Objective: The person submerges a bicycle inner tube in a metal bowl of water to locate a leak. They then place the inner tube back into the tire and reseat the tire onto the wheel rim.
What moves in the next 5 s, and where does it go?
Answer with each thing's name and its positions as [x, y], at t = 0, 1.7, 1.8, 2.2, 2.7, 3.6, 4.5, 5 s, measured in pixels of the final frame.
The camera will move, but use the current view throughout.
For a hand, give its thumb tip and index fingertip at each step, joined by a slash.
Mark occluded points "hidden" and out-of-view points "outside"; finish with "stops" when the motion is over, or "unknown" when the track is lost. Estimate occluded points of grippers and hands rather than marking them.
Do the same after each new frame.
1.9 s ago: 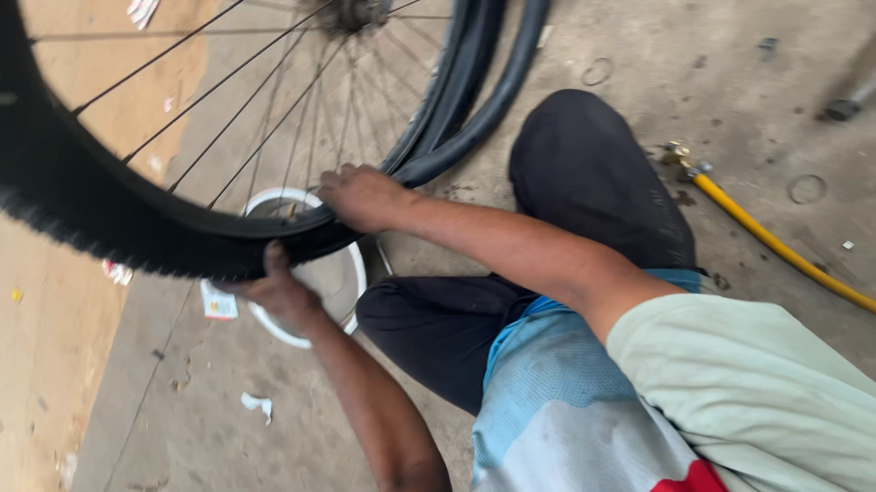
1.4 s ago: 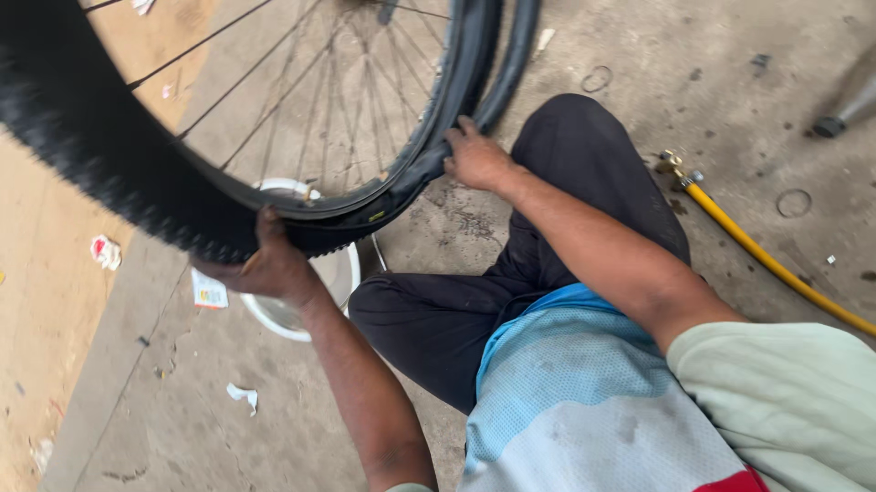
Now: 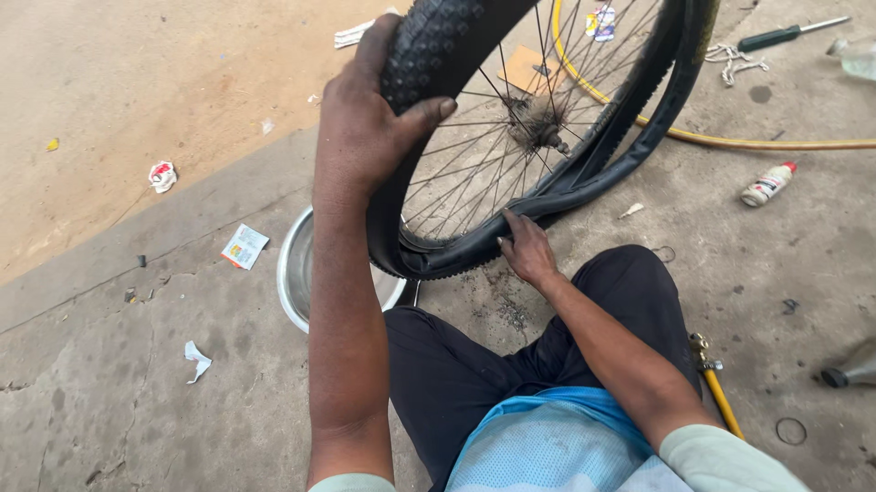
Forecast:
bicycle wheel with black knobby tire: [527, 116] [482, 150] [473, 153] [463, 157] [463, 135] [477, 205] [515, 160] [559, 136]
black rubber inner tube: [643, 144] [578, 188] [568, 189] [580, 195] [551, 198] [531, 241] [531, 213] hidden
left hand: [455, 111]/[396, 22] [411, 124]/[386, 136] [413, 131]/[391, 132] [375, 287]/[308, 271] [405, 149]/[368, 125] [407, 287]/[368, 253] [433, 148]/[405, 159] unknown
right hand: [499, 247]/[504, 213] [498, 265]/[483, 247] [494, 279]/[487, 265] [501, 279]/[487, 260] [498, 258]/[508, 230] [454, 301]/[451, 275] [481, 253]/[476, 226] [481, 258]/[478, 235]

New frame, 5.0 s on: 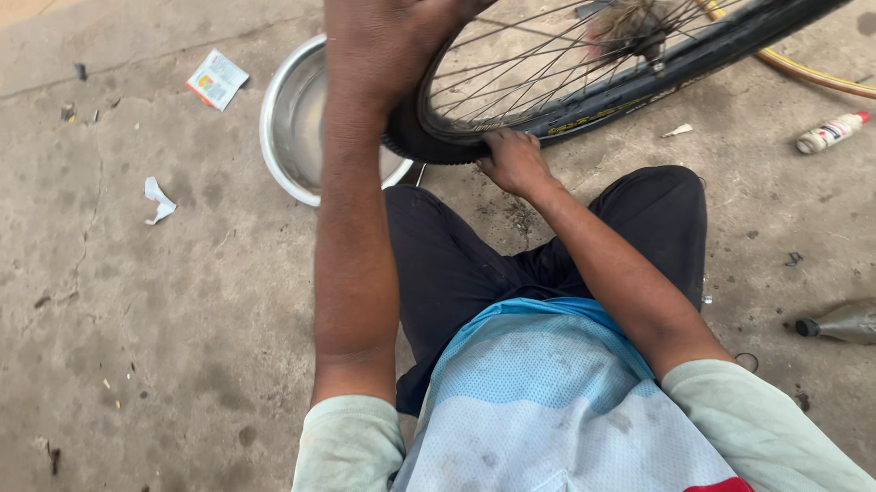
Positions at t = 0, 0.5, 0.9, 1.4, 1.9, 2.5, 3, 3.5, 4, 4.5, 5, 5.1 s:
bicycle wheel with black knobby tire: [609, 41] outside [594, 40] [590, 12] [597, 5] outside outside outside outside outside outside outside
right hand: [481, 168]/[483, 141] [600, 99]/[608, 65] outside outside outside outside outside outside outside outside outside outside

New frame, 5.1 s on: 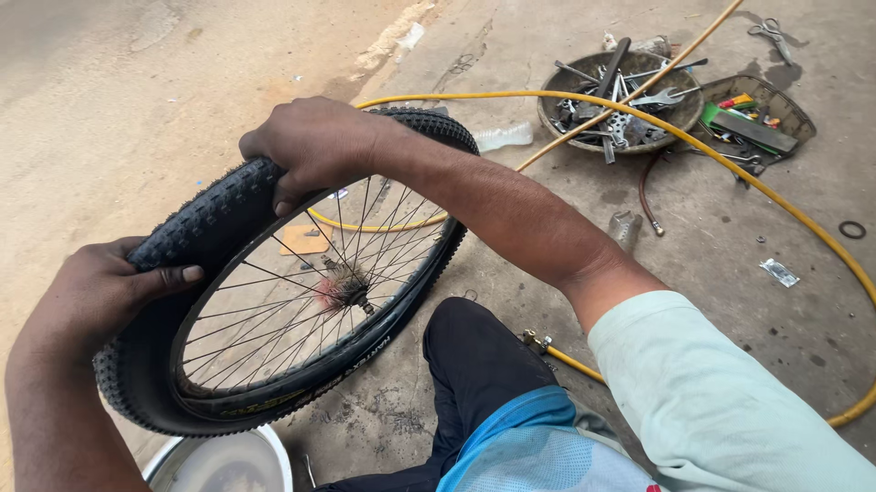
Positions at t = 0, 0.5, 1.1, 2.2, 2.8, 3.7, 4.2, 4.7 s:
bicycle wheel with black knobby tire: [304, 273] [328, 260] [336, 253] [351, 229] [365, 229] [361, 236] [361, 278] [351, 282]
left hand: [199, 273]/[173, 269] [209, 306]/[164, 289] [204, 318]/[158, 302] [250, 258]/[165, 202] [252, 260]/[192, 200] [253, 299]/[150, 266] [293, 278]/[226, 255] [290, 259]/[230, 242]
right hand: [282, 208]/[271, 169] [284, 225]/[249, 148] [236, 231]/[205, 193] [382, 194]/[379, 169] [277, 300]/[256, 287] [286, 248]/[270, 232] [310, 402]/[292, 389] [268, 333]/[252, 315]

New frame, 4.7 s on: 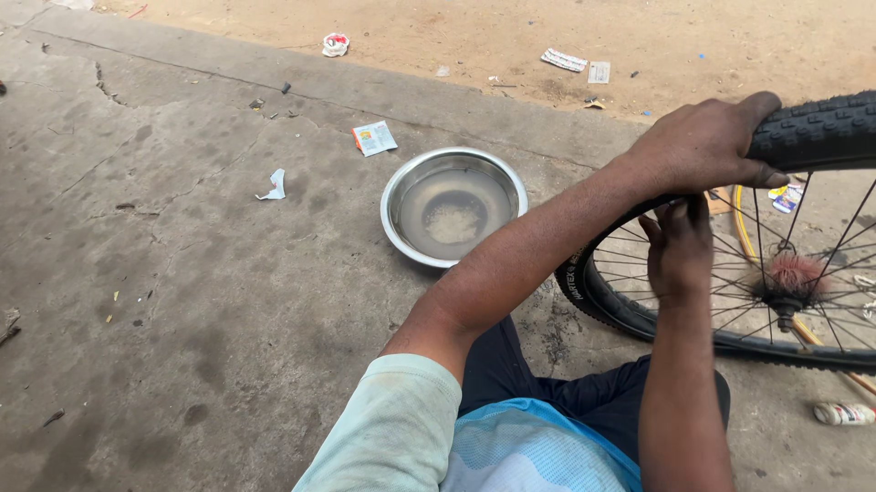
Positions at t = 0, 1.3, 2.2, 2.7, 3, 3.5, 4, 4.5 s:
bicycle wheel with black knobby tire: [773, 253] [766, 224] [738, 229] [656, 249] [662, 251] [686, 257] [702, 265] [727, 271]
left hand: [777, 182]/[766, 119] [721, 163]/[680, 162] [721, 184]/[717, 116] unknown
right hand: [683, 195]/[686, 173] [820, 193]/[807, 182] [644, 237]/[627, 197] [687, 200]/[673, 173] [662, 196]/[644, 174] [654, 261]/[669, 238] [580, 280]/[577, 254] [653, 229]/[643, 207]

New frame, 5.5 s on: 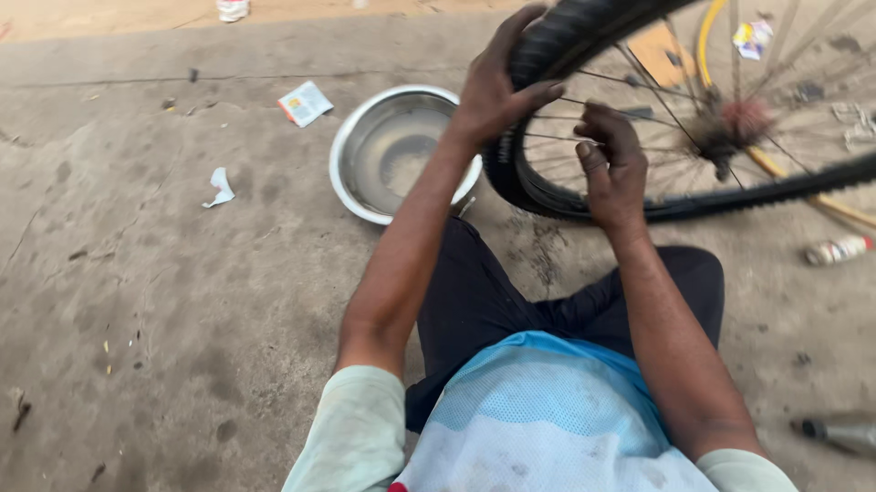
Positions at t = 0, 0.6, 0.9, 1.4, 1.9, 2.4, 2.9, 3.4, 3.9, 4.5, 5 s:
bicycle wheel with black knobby tire: [705, 102] [680, 138] [679, 126] [787, 111] [810, 97] [810, 104] [814, 107] [800, 86] [731, 95] [735, 100] [713, 112]
left hand: [571, 91]/[542, 13] [564, 83]/[535, 41] [552, 147]/[508, 76] [708, 75]/[670, 5] [665, 73]/[669, 17] [629, 97]/[644, 55] [655, 84]/[637, 24] [619, 81]/outside [555, 135]/[528, 85] [608, 32]/outside [608, 36]/outside
right hand: [581, 147]/[585, 126] [520, 200]/[523, 170] [554, 206]/[556, 196] [639, 105]/[602, 81] [599, 101]/[606, 78] [586, 125]/[590, 107] [572, 138]/[600, 90] [569, 138]/[604, 93] [528, 192]/[545, 151] [533, 104]/[536, 87] [529, 93]/[537, 80]

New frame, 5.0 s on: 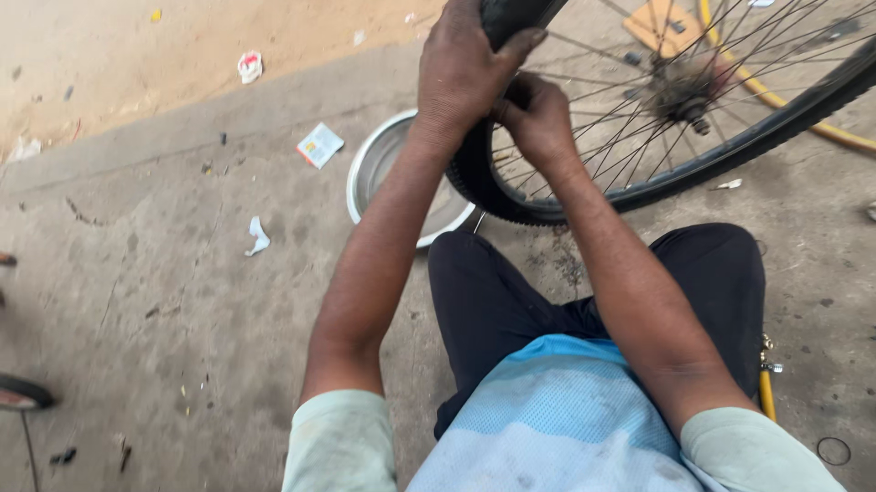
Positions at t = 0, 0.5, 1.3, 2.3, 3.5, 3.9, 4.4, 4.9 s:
bicycle wheel with black knobby tire: [664, 82] [652, 98] [551, 104] [643, 114] [696, 101] [682, 102] stops
metal tire lever: [479, 221] [479, 221] [479, 221] [479, 221] [554, 196] [547, 167] [543, 154] [531, 164]
left hand: [534, 40]/[490, 7] [503, 66]/[485, 63] [418, 72]/[416, 67] [559, 52]/[530, 30] [538, 79]/[510, 33] [530, 98]/[498, 46] [533, 101]/[500, 52] [524, 94]/[490, 36]
right hand: [482, 107]/[490, 92] [483, 117]/[489, 111] [656, 237]/[689, 209] [500, 246]/[490, 238] [583, 246]/[573, 220] [588, 197]/[579, 176] [591, 174]/[579, 153] [565, 185]/[559, 166]

